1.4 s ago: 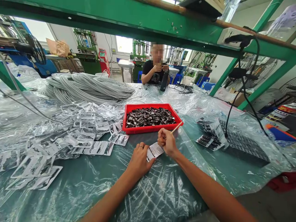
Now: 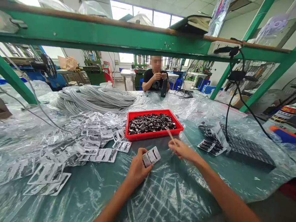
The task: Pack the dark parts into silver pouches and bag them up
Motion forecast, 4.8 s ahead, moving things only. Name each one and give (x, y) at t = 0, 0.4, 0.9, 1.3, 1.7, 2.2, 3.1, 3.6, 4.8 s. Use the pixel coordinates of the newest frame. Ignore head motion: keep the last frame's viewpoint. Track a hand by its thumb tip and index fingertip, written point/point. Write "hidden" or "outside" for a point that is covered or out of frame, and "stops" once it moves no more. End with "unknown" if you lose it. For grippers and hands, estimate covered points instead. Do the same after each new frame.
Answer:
thin wooden stick: (172, 138) (169, 138) (166, 138) (163, 138) hidden hidden hidden (164, 148) (175, 130)
silver blister pouch: (151, 157) (143, 131) (141, 116) (141, 120) (142, 115) (142, 115) (135, 114) hidden hidden
silver blister pouch: (206, 146) (206, 146) (206, 146) (206, 146) (206, 146) (206, 146) (206, 146) (206, 146) (165, 154)
left hand: (152, 164)/(148, 152) (145, 130)/(144, 130) (142, 114)/(143, 115) (139, 116)/(138, 116) (142, 115)/(141, 115) (139, 115)/(138, 113) (132, 114)/(131, 115) (136, 110)/(134, 106) (167, 160)/(163, 150)
right hand: (169, 145)/(169, 145) (148, 133)/(144, 126) (142, 115)/(142, 115) (149, 115)/(146, 113) (142, 117)/(141, 117) (143, 118)/(141, 115) (143, 118)/(141, 115) (172, 153)/(171, 151) (165, 129)/(163, 138)

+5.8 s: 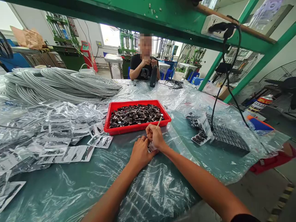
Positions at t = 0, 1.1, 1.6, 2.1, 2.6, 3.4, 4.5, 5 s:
thin wooden stick: (159, 123) (175, 126) hidden hidden hidden hidden hidden (160, 149)
silver blister pouch: (152, 146) (155, 145) (125, 111) (127, 115) (125, 114) (124, 109) hidden hidden
left hand: (156, 150)/(151, 144) (156, 154)/(153, 142) (125, 111)/(125, 109) (124, 109)/(126, 108) (124, 109)/(126, 109) (124, 108)/(123, 106) unknown
right hand: (150, 126)/(150, 136) (167, 134)/(168, 138) (129, 113)/(125, 108) (127, 107)/(130, 108) (127, 108)/(126, 112) (127, 109)/(125, 111) (125, 110)/(120, 106) (165, 156)/(166, 155)

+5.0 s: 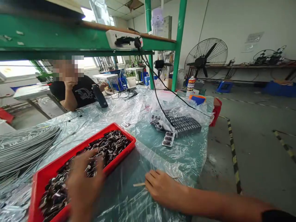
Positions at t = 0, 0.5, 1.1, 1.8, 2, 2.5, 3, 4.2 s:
thin wooden stick: (140, 184) (200, 206) (122, 164) (136, 155) (131, 155) (142, 160) (126, 154) (140, 171)
silver blister pouch: (168, 139) (157, 155) (124, 205) (125, 201) (127, 197) (126, 199) (129, 193) (113, 202)
left hand: (125, 152)/(121, 146) (154, 158)/(154, 154) (132, 206)/(122, 192) (133, 204)/(122, 197) (134, 198)/(125, 188) (134, 198)/(127, 191) (136, 194)/(130, 184) (112, 199)/(111, 189)
right hand: (148, 189)/(149, 186) (202, 209)/(202, 207) (103, 177)/(117, 189) (114, 176)/(129, 184) (111, 167)/(124, 175) (121, 176)/(136, 182) (109, 171)/(122, 176) (138, 173)/(135, 167)

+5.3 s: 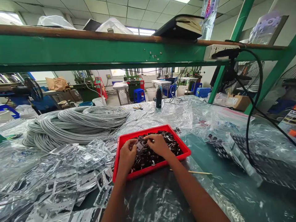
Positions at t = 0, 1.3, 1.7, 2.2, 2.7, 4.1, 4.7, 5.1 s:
thin wooden stick: (194, 173) (194, 173) (194, 173) (194, 173) (209, 152) (208, 206) (180, 172) (153, 163)
silver blister pouch: (140, 145) (138, 139) (136, 138) hidden hidden hidden hidden hidden
silver blister pouch: hidden hidden hidden hidden hidden (172, 219) (157, 199) (148, 205)
left hand: (137, 144)/(138, 142) (136, 144)/(135, 138) (137, 144)/(136, 139) (93, 149)/(81, 138) (151, 162)/(149, 153) outside/(171, 207) (156, 211)/(150, 187) (156, 212)/(147, 195)
right hand: (148, 141)/(143, 140) (138, 147)/(136, 141) (138, 146)/(135, 145) (156, 152)/(152, 152) (219, 161)/(218, 152) (192, 194)/(184, 195) (159, 174)/(151, 184) (141, 169)/(138, 189)

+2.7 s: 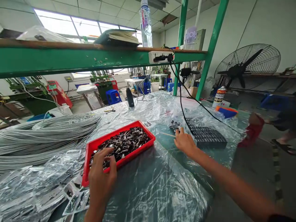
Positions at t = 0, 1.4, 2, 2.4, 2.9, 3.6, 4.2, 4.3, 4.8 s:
thin wooden stick: (169, 135) (153, 169) (135, 154) (120, 156) (120, 165) (123, 159) (134, 149) (130, 152) (138, 161)
silver blister pouch: hidden (141, 194) (130, 186) (121, 193) (120, 195) (123, 191) (130, 184) (128, 185) (130, 187)
silver blister pouch: hidden (149, 203) (156, 199) stops
left hand: (113, 157)/(112, 149) (144, 207)/(141, 186) (129, 195)/(123, 179) (130, 196)/(122, 186) (128, 193)/(122, 186) (131, 193)/(123, 186) (133, 187)/(127, 180) (134, 185)/(128, 180) (138, 189)/(130, 182)
right hand: (175, 140)/(175, 133) (144, 167)/(142, 171) (120, 163)/(116, 173) (109, 166)/(109, 184) (108, 175)/(111, 191) (112, 171)/(116, 183) (122, 158)/(126, 169) (118, 161)/(122, 172) (125, 173)/(132, 182)

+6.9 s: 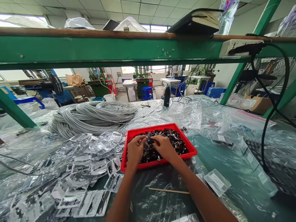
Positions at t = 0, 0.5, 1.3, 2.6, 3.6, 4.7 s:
thin wooden stick: (170, 191) (170, 191) (170, 191) (192, 173) (193, 177) (185, 191)
silver blister pouch: (148, 141) (148, 133) (149, 133) hidden hidden hidden
silver blister pouch: (187, 219) (187, 219) (187, 219) (178, 213) (177, 211) (165, 202)
left hand: (146, 138)/(147, 137) (147, 138)/(146, 133) (148, 140)/(148, 137) outside/(169, 206) (183, 221)/(175, 205) (169, 221)/(161, 194)
right hand: (156, 142)/(148, 138) (147, 143)/(145, 137) (148, 141)/(148, 140) (176, 180)/(184, 198) (174, 187)/(182, 201) (192, 202)/(190, 194)

